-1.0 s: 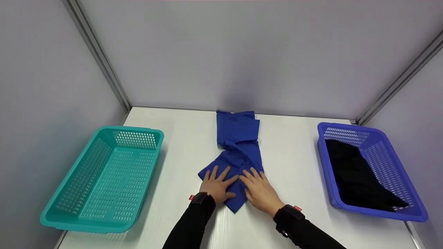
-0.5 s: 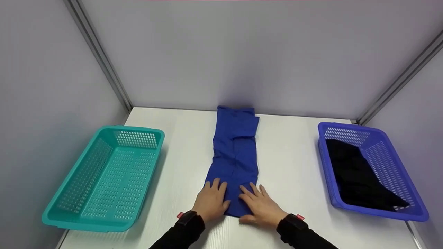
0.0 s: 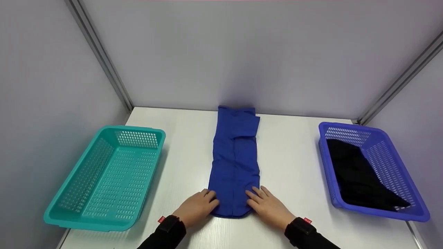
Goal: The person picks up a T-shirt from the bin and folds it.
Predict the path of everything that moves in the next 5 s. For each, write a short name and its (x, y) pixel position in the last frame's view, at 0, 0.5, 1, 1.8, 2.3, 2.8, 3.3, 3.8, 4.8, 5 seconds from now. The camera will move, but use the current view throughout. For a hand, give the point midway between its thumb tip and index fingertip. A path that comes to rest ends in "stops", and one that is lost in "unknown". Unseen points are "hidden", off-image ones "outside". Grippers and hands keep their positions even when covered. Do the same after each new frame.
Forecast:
blue T-shirt: (235, 161) (237, 157) (240, 177) (240, 170) (240, 170) (239, 170) (239, 170) (239, 161) (239, 198) (239, 197)
left hand: (212, 206) (216, 194) (223, 220) (220, 170) (218, 176) (216, 205) (212, 205) (211, 190) (209, 180) (209, 175)
right hand: (249, 204) (264, 197) (267, 219) (258, 172) (258, 173) (257, 207) (265, 205) (271, 183) (264, 176) (262, 173)

